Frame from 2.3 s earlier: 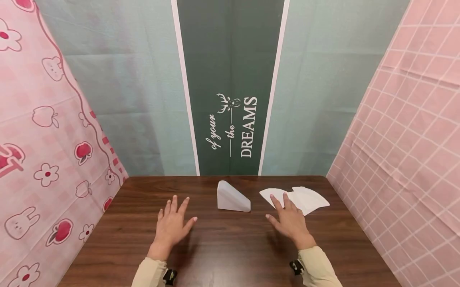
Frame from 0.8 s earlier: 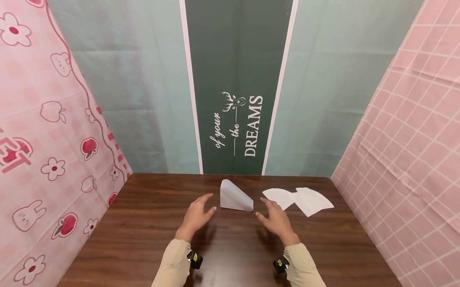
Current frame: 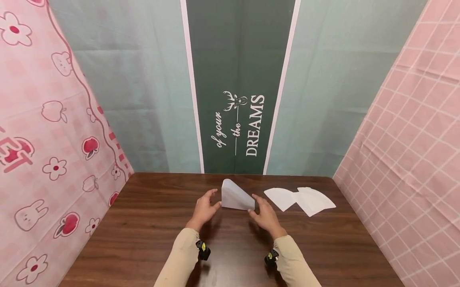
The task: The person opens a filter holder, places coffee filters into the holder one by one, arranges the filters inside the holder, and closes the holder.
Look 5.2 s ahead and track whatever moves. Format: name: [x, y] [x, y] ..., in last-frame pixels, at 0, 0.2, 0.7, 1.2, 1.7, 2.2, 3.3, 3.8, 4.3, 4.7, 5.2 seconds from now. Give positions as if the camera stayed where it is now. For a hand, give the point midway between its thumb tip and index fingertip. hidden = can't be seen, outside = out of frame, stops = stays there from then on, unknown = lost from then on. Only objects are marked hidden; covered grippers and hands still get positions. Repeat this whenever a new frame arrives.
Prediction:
translucent plastic filter holder with hinged lid: [236, 197] [236, 197] [237, 196] [236, 196] [237, 198] [239, 192] [238, 210] [235, 222] stops
left hand: [223, 198] [224, 196] [226, 194] [230, 194] [230, 197] [231, 191] [229, 210] [227, 222] stops
right hand: [255, 204] [255, 203] [253, 199] [254, 199] [254, 199] [255, 192] [258, 213] [256, 224] [255, 226] [252, 221] [247, 218]

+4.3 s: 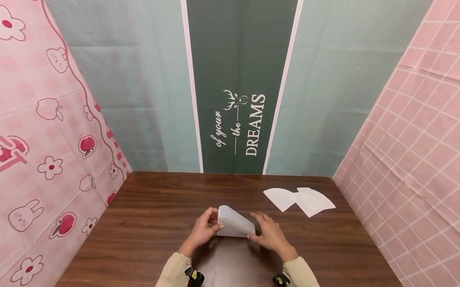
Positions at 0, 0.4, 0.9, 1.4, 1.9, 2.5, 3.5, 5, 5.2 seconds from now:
right hand: [255, 227] [252, 222] [246, 219] [242, 220] [242, 221] [243, 221] [244, 219] [263, 220] [266, 221]

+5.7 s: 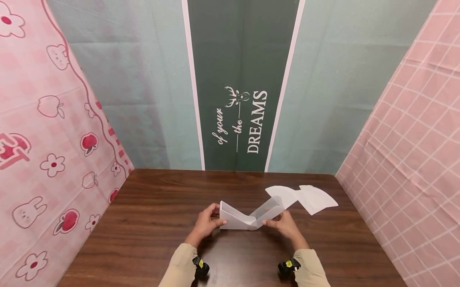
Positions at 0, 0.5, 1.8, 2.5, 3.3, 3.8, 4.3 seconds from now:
white paper coffee filter: [284, 195] [284, 195] [284, 195] [284, 195] [283, 194] [281, 199] [289, 208]
right hand: [270, 219] [274, 218] [290, 221] [297, 210] [297, 206] [299, 212] [306, 216]

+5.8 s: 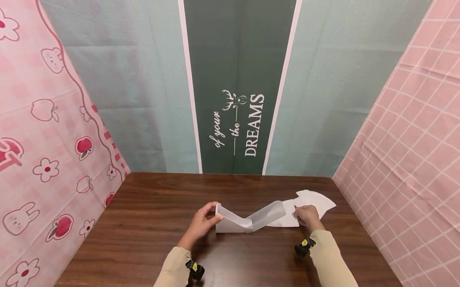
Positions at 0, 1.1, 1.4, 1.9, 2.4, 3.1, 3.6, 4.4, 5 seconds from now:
white paper coffee filter: [285, 215] [280, 194] [275, 191] [265, 188] [256, 189] [254, 192] [249, 194] [248, 198] [242, 209]
left hand: [225, 214] [225, 216] [225, 216] [225, 216] [226, 216] [229, 201] [231, 199] [229, 200] [233, 203]
right hand: [301, 217] [297, 199] [292, 195] [282, 192] [275, 192] [272, 195] [266, 196] [268, 193] [257, 202]

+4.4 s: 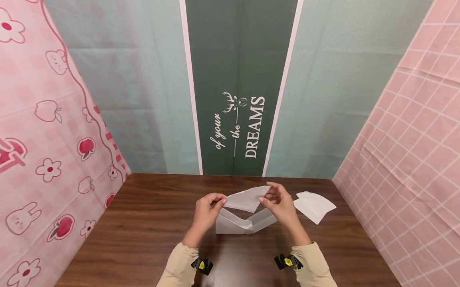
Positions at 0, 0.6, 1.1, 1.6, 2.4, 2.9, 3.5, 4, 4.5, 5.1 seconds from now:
white paper coffee filter: [249, 199] [243, 210] [241, 212] [245, 208] [242, 208] [237, 211] [236, 210] [234, 213] [232, 214] [231, 215]
left hand: [230, 201] [233, 204] [235, 205] [233, 208] [227, 214] stops
right hand: [268, 194] [257, 203] [253, 208] [258, 206] [255, 207] [250, 210] [248, 209] [248, 213] stops

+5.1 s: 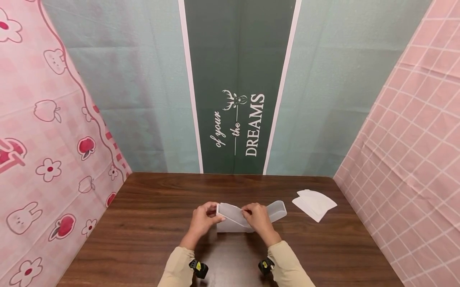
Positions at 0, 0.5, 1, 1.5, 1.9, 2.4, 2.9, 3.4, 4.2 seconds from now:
right hand: [246, 213] [245, 216] [244, 216] [243, 221] [245, 220] [253, 218] [265, 210] [278, 203] [295, 202]

